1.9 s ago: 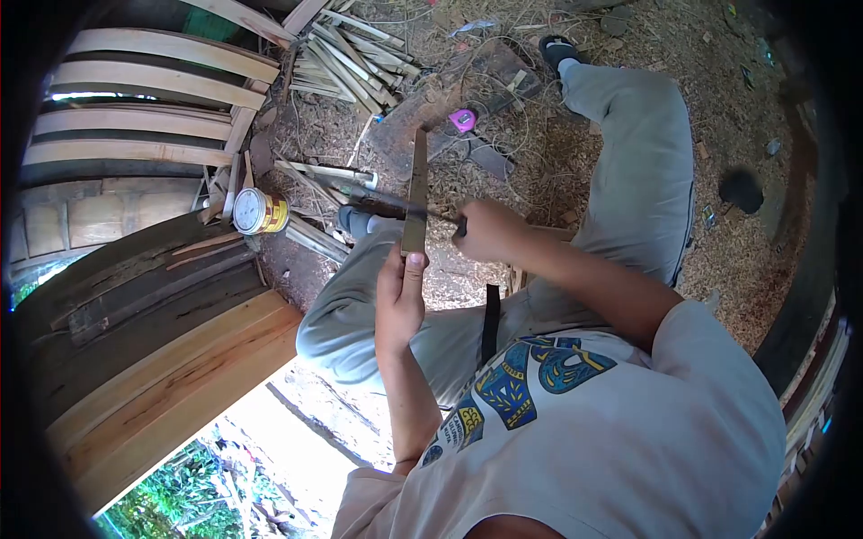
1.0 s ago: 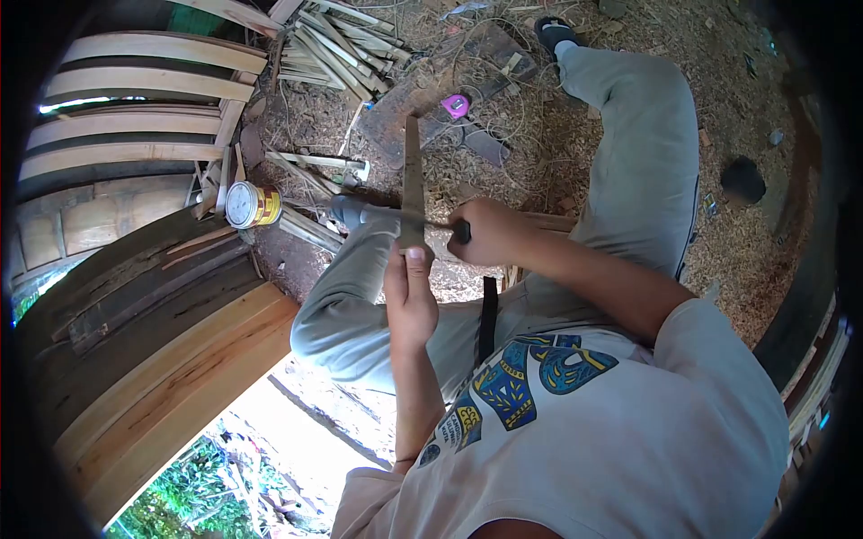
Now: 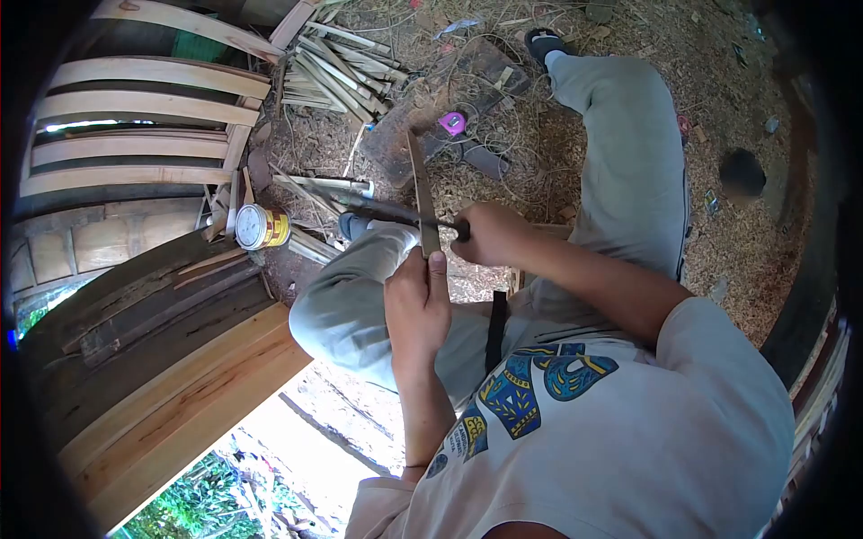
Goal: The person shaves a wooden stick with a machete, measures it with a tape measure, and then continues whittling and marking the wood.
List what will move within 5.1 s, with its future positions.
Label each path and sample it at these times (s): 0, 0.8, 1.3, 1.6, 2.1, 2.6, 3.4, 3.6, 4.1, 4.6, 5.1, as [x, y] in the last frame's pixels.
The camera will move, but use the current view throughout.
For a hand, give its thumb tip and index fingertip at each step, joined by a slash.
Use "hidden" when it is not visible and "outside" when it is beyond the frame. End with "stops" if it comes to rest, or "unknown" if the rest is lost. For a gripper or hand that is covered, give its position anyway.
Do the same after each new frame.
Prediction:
flat wooden stick: [423, 195] [352, 178] [365, 203] [373, 208] [373, 203] [379, 199] [383, 198] [386, 196] [382, 198] [383, 195] [383, 203]
machete with a dark handle: [391, 210] [399, 185] [372, 213] [362, 239] [353, 248] [339, 252] [345, 234] [381, 200] [360, 239] [361, 230] [384, 219]
left hand: [436, 251]/[431, 271] [317, 225]/[318, 198] [347, 252]/[342, 250] [358, 261]/[365, 266] [367, 255]/[385, 259] [383, 252]/[398, 251] [384, 245]/[402, 256] [394, 248]/[410, 266] [388, 251]/[401, 268] [386, 251]/[394, 262] [389, 258]/[400, 266]
right hand: [458, 250]/[467, 240] [457, 231]/[472, 224] [439, 260]/[452, 248] [444, 276]/[456, 262] [438, 272]/[451, 260] [425, 275]/[433, 255] [424, 270]/[440, 258] [448, 242]/[462, 236] [447, 257]/[462, 248] [440, 254]/[452, 241] [455, 248]/[466, 240]

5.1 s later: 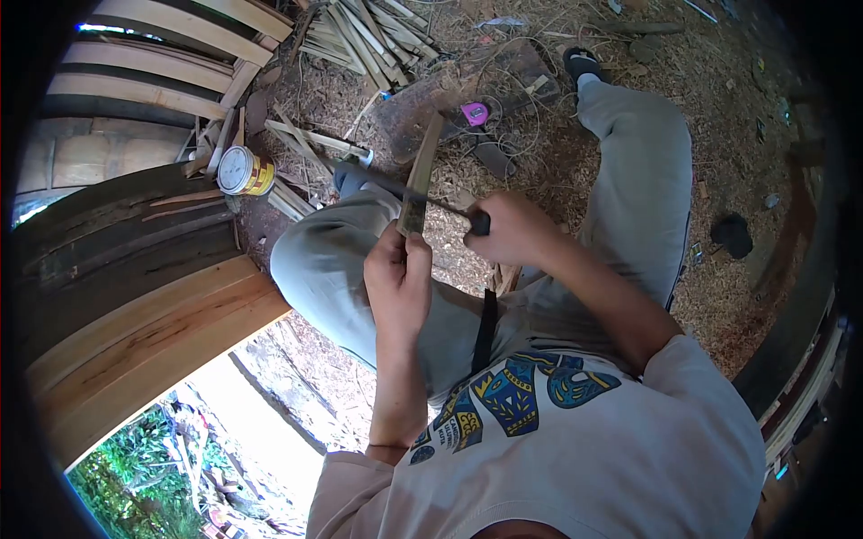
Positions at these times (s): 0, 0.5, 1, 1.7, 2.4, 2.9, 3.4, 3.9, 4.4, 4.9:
flat wooden stick: [421, 174] [403, 171] [370, 136] [330, 129] [344, 117] [348, 98] [361, 105] [361, 111] [365, 107] [359, 101]
machete with a dark handle: [405, 191] [424, 186] [366, 160] [457, 131] [394, 130] [455, 127] [311, 125] [462, 129] [387, 108] [471, 131]
left hand: [414, 234]/[420, 245] [378, 225]/[383, 224] [307, 153]/[321, 179] [268, 157]/[288, 183] [270, 146]/[293, 176] [286, 116]/[306, 150] [297, 131]/[303, 156] [281, 138]/[286, 162] [300, 131]/[296, 134] [298, 121]/[294, 124]
right hand: [473, 239]/[485, 233] [463, 236]/[478, 233] [412, 219]/[431, 216] [459, 166]/[474, 167] [414, 158]/[428, 161] [471, 165]/[485, 172] [376, 163]/[390, 159] [486, 166]/[496, 167] [406, 138]/[420, 141] [481, 170]/[490, 173]

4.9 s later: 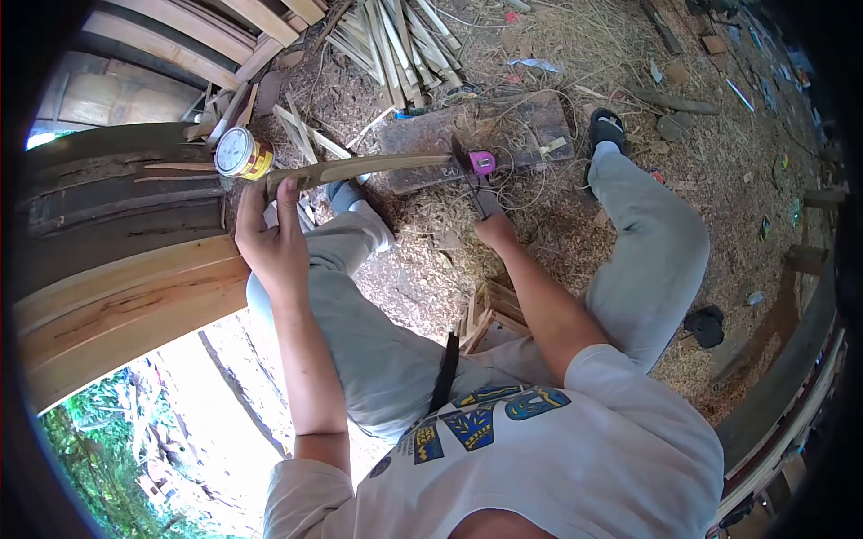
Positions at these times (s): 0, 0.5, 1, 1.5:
flat wooden stick: [353, 167] [302, 187] [333, 186] [346, 179]
machete with a dark handle: [472, 178] [272, 137] [333, 156] [433, 157]
left hand: [287, 180]/[283, 180] [272, 193]/[266, 173] [269, 211]/[261, 199] [280, 197]/[278, 186]
right hand: [472, 221]/[480, 224] [321, 173]/[354, 222] [363, 184]/[384, 227] [447, 185]/[454, 217]

